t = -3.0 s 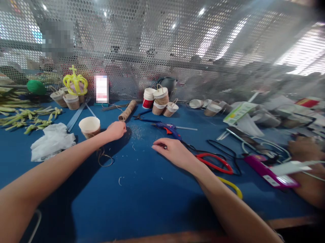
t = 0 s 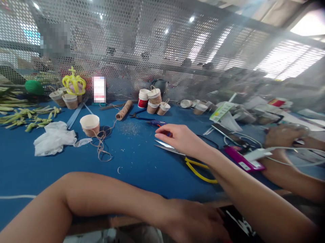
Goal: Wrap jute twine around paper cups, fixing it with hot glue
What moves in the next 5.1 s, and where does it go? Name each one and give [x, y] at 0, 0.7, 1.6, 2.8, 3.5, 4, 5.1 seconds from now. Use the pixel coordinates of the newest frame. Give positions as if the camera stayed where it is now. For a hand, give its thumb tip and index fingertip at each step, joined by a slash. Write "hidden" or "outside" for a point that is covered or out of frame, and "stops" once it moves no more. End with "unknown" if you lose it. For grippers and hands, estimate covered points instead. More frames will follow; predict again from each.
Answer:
twine-wrapped paper cup: [90, 126] [90, 126] [90, 126] [90, 126] [90, 126] [90, 126] [130, 133]
left hand: outside [121, 174]/[118, 180] [150, 169]/[140, 143] outside/[211, 208] [207, 242]/[206, 220] [127, 141]/[120, 138] [129, 134]/[128, 121]
right hand: [157, 134]/[156, 135] [166, 144]/[167, 143] [171, 146]/[171, 146] [174, 143]/[172, 142] [174, 142]/[172, 140] [152, 142]/[151, 138] [130, 134]/[135, 120]

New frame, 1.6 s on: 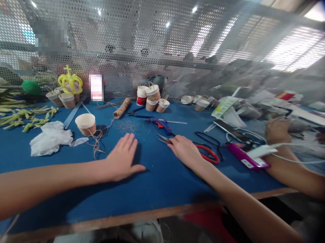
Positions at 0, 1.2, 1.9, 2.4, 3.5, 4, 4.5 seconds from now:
twine-wrapped paper cup: [86, 124] [86, 124] [86, 124] [86, 124] [125, 131] [115, 117] [67, 87]
loose strand of jute twine: [98, 143] [98, 143] [98, 143] [98, 143] [98, 143] [114, 142] [122, 127]
left hand: [146, 168]/[137, 141] outside/[209, 207] outside/[203, 220] [122, 139]/[116, 136] [124, 132]/[124, 119] [117, 122]/[114, 109] [71, 82]/[74, 80]
right hand: [169, 144]/[170, 144] [172, 141]/[171, 139] [173, 140]/[170, 138] [149, 140]/[148, 136] [125, 132]/[131, 118] [118, 143]/[118, 135] [128, 135]/[126, 134]

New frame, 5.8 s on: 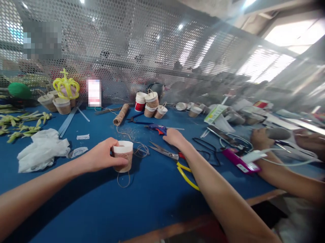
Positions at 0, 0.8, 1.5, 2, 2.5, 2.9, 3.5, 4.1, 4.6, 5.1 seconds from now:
twine-wrapped paper cup: [123, 157] [118, 148] [119, 149] [111, 143] [107, 144] [107, 144] [110, 141] [117, 149] stops
blue hot glue gun: hidden [158, 137] [236, 59] [197, 107] [239, 93] [197, 104] [148, 129] [149, 152] stops
scissors with red and yellow handles: [179, 161] [179, 161] [179, 161] [179, 161] [186, 164] [170, 183] [162, 179] stops
left hand: [126, 159]/[119, 152] [120, 154]/[116, 152] [120, 152]/[116, 149] [111, 140]/[108, 129] [177, 163]/[184, 156] [165, 181]/[169, 168] [105, 141]/[104, 140] [118, 156]/[122, 150] [117, 154]/[120, 145] [118, 154]/[120, 145]

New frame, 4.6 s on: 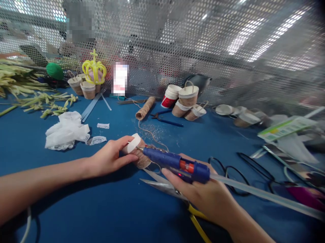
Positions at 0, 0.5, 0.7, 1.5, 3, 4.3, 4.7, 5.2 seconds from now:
blue hot glue gun: [179, 166] [179, 166] [181, 163] [178, 167] [179, 160] [180, 160] [180, 158] [177, 162]
left hand: [138, 157]/[142, 145] [138, 157]/[141, 146] [138, 158]/[142, 145] [137, 159]/[141, 145] [133, 160]/[139, 141] stops
right hand: [168, 163]/[164, 172] [168, 167]/[165, 173] [171, 172]/[167, 170] [168, 168]/[165, 170] [170, 166]/[168, 166] [174, 167]/[164, 166] [172, 165]/[165, 166] [169, 165]/[169, 165]

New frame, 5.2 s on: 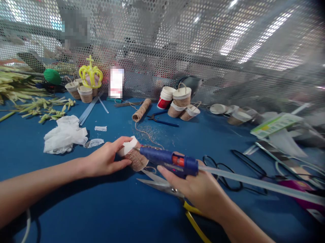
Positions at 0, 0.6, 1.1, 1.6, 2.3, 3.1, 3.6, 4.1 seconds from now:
blue hot glue gun: [171, 161] [174, 156] [173, 158] [165, 167] [177, 145] [174, 130] [171, 132] [176, 139]
loose strand of jute twine: [152, 143] [152, 143] [152, 143] [152, 143] [152, 143] [152, 143] [152, 143] [140, 161]
left hand: [129, 161]/[135, 142] [130, 162]/[134, 142] [129, 162]/[134, 142] [130, 162]/[135, 142] [129, 162]/[133, 144] [131, 162]/[133, 152] stops
right hand: [163, 164]/[163, 164] [165, 165]/[163, 166] [164, 163]/[164, 168] [160, 169]/[157, 174] [165, 153]/[167, 159] [174, 134]/[176, 133] [173, 133]/[177, 138] [142, 160]/[144, 166]

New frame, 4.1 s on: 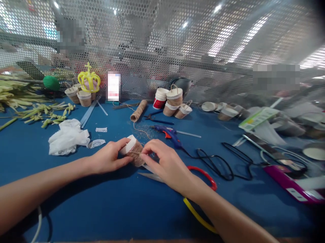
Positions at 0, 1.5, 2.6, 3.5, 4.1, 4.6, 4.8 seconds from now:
twine-wrapped paper cup: [134, 151] [136, 159] [135, 167] [134, 164] [134, 164] [134, 160] [136, 149]
loose strand of jute twine: [141, 153] [144, 148] [146, 148] [143, 155] [142, 155] [146, 160] [149, 156]
left hand: [132, 158]/[135, 148] [131, 166]/[135, 160] [131, 171]/[128, 164] [139, 166]/[136, 163] [138, 164]/[137, 160] [136, 160]/[134, 163] [134, 150]/[132, 153]
right hand: [142, 154]/[144, 159] [146, 147]/[147, 151] [147, 149]/[148, 153] [145, 157]/[148, 159] [144, 157]/[147, 159] [142, 161]/[143, 163] [148, 153]/[148, 156]

